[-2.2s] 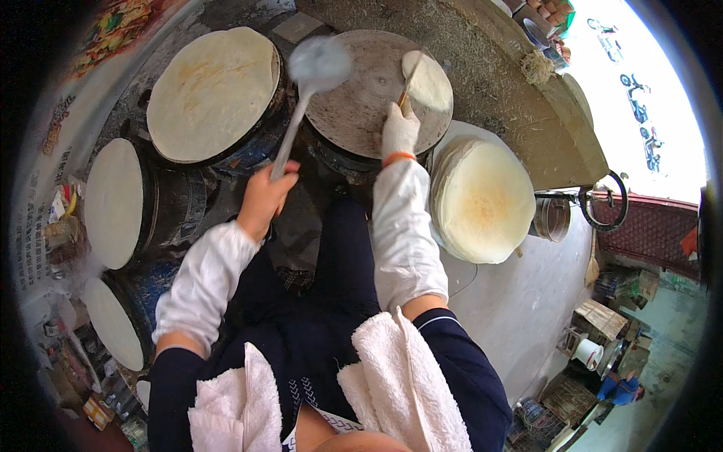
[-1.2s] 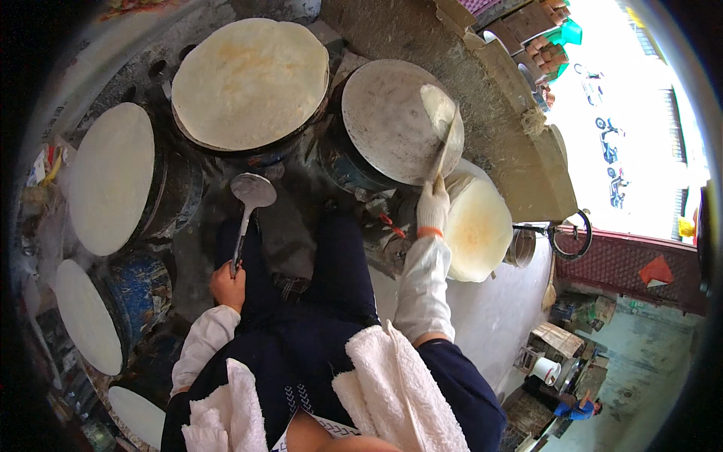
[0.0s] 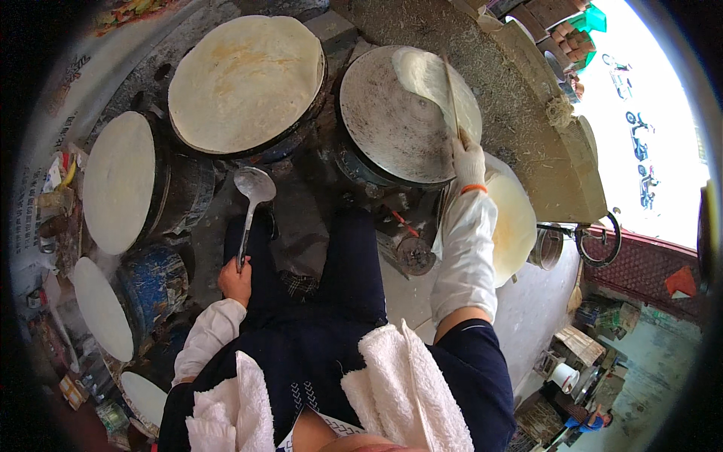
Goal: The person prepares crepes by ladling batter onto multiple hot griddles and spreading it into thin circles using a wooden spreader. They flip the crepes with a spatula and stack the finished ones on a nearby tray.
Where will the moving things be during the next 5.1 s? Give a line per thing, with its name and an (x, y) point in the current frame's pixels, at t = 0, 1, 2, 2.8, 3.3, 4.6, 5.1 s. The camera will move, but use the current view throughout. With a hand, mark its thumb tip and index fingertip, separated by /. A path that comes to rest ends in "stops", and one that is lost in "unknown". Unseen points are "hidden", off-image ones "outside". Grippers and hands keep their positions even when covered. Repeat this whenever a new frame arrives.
metal ladle: (251, 208) (247, 212) (245, 211) (239, 212) (245, 210) (269, 204) (266, 204)
flat wooden spreader: (453, 102) (425, 84) (357, 132) (371, 156) (386, 155) (426, 191) (462, 167)
right hand: (454, 139)/(458, 132) (438, 129)/(441, 117) (347, 163)/(349, 152) (348, 196)/(346, 193) (370, 201)/(376, 191) (424, 246)/(427, 232) (447, 202)/(460, 189)

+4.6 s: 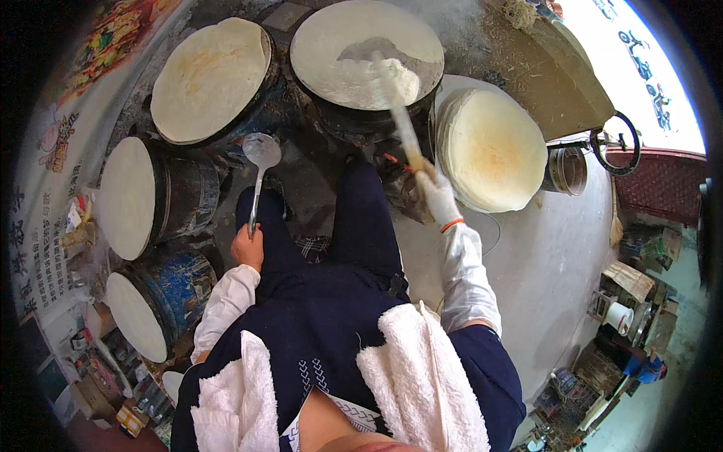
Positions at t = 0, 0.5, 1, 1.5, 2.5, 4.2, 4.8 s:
metal ladle: (260, 177) (257, 179) (260, 177) (254, 175) (280, 76) (157, 256) (130, 249)
flat wooden spreader: (403, 122) (431, 88) (427, 91) (404, 71) (387, 86) (180, 291) (156, 282)
browned cooked crepe: (210, 80) (210, 80) (210, 80) (210, 80) (210, 80) (210, 80) (227, 75)
left hand: (256, 229)/(256, 228) (257, 228)/(256, 228) (258, 227)/(258, 226) (256, 229)/(255, 235) (275, 98)/(287, 97) (176, 284)/(180, 265) (141, 281)/(147, 261)
right hand: (417, 176)/(420, 164) (427, 126)/(438, 111) (415, 116)/(428, 97) (400, 106)/(409, 88) (394, 113)/(395, 93) (206, 189)/(209, 199) (262, 42)/(272, 41)

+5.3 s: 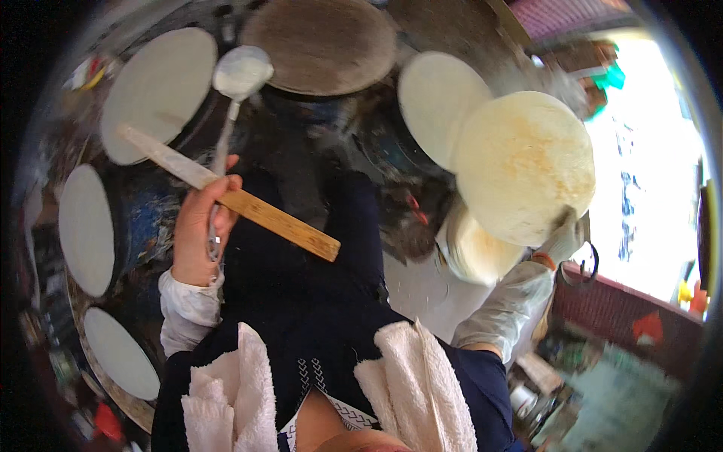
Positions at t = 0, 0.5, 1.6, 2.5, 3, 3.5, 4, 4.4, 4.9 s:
metal ladle: (227, 130) (239, 132) (178, 206) (364, 359) (322, 383) (337, 395) (351, 370) (346, 347) (350, 341)
flat wooden spreader: (229, 195) (229, 213) (199, 231) (276, 325) (280, 370) (304, 373) (307, 356) (309, 373) (302, 355)
browned cooked crepe: (525, 167) (488, 227) hidden hidden hidden hidden hidden hidden hidden
left hand: (211, 184)/(226, 163) (215, 192)/(229, 168) (222, 205)/(214, 202) (368, 339)/(362, 336) (324, 370)/(325, 364) (350, 384)/(340, 379) (374, 355)/(374, 357) (364, 339)/(366, 336) (363, 333)/(361, 330)
right hand: (572, 205)/(566, 205) (478, 247)/(485, 240) (282, 181)/(243, 164) (273, 297)/(271, 304) (280, 365)/(280, 362) (297, 351)/(297, 357) (283, 340)/(287, 347) (284, 365)/(291, 370) (301, 355)/(303, 352)

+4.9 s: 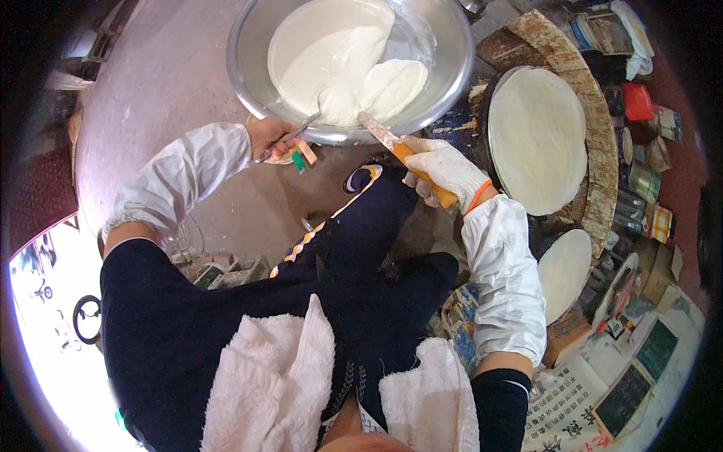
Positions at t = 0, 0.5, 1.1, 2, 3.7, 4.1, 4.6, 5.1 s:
metal ladle: (313, 118) (348, 100) (294, 84) (459, 428) outside (380, 377) (376, 369) (378, 367)
flat wooden spreader: (402, 151) (377, 188) (375, 116) (384, 439) outside (285, 439) (299, 444) (299, 450)
left hand: (294, 130)/(296, 139) (351, 157)/(360, 157) (264, 106)/(295, 110) (450, 418)/(438, 417) (337, 446)/(337, 442) (374, 359)/(373, 357) (371, 348)/(373, 349) (371, 349)/(374, 349)
right hand: (407, 162)/(398, 147) (372, 215)/(370, 175) (407, 205)/(402, 180) (363, 434)/(374, 431) (307, 443)/(307, 445) (282, 424)/(278, 427) (296, 432)/(294, 434) (297, 438)/(295, 439)

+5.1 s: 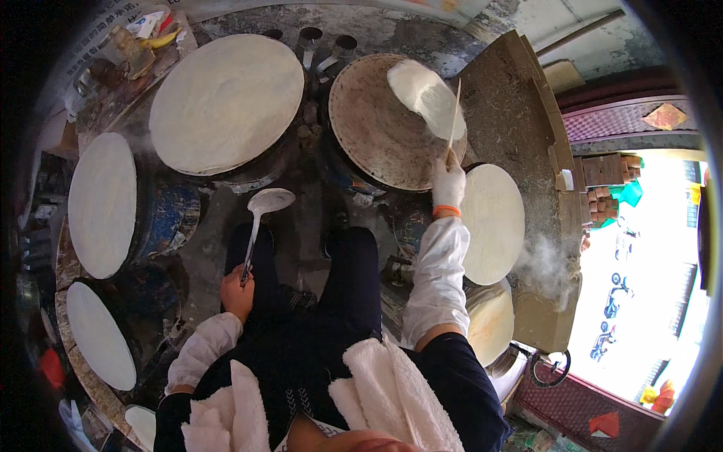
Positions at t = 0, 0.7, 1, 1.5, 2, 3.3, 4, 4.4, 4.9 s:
metal ladle: (255, 224) (255, 223) (253, 223) (250, 227) (253, 224) (240, 224) (250, 216) (267, 210) (271, 213)
flat wooden spreader: (453, 127) (443, 106) (398, 122) (400, 96) (424, 140) (343, 166) (394, 197) (393, 200) (416, 200)
left hand: (249, 278)/(248, 269) (250, 277)/(249, 268) (249, 277)/(248, 269) (249, 280)/(249, 275) (250, 278)/(249, 273) (242, 277)/(243, 274) (248, 272)/(249, 268) (258, 266)/(257, 261) (261, 265)/(260, 260)
right hand: (435, 156)/(443, 145) (439, 139)/(443, 131) (415, 157)/(415, 141) (416, 116)/(415, 107) (427, 181)/(427, 171) (333, 177)/(327, 177) (384, 227)/(380, 218) (387, 241)/(393, 224) (412, 244)/(419, 227)

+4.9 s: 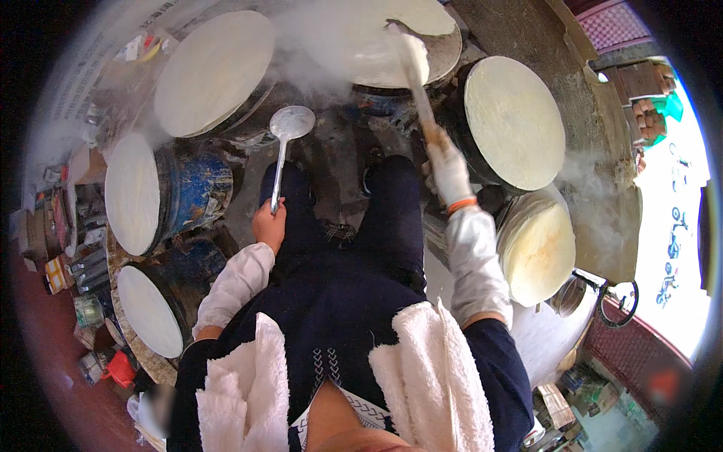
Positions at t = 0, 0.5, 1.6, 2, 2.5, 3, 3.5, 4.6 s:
metal ladle: (282, 150) (283, 152) (282, 149) (293, 101) (351, 33) (323, 13) (296, 50) outside
flat wooden spreader: (421, 99) (435, 67) (461, 49) (420, 53) (462, 81) (445, 44) (366, 88) (447, 52)
left hand: (282, 203)/(281, 199) (282, 202)/(282, 199) (281, 206)/(282, 204) (286, 146)/(301, 151) (344, 46)/(352, 52) (304, 34)/(331, 35) (283, 64)/(306, 65) outside/(431, 3)
right hand: (429, 146)/(435, 129) (449, 119)/(454, 104) (444, 84)/(450, 72) (424, 85)/(431, 69) (447, 122)/(458, 108) (427, 87)/(437, 73) (387, 124)/(393, 100) (446, 61)/(441, 57)

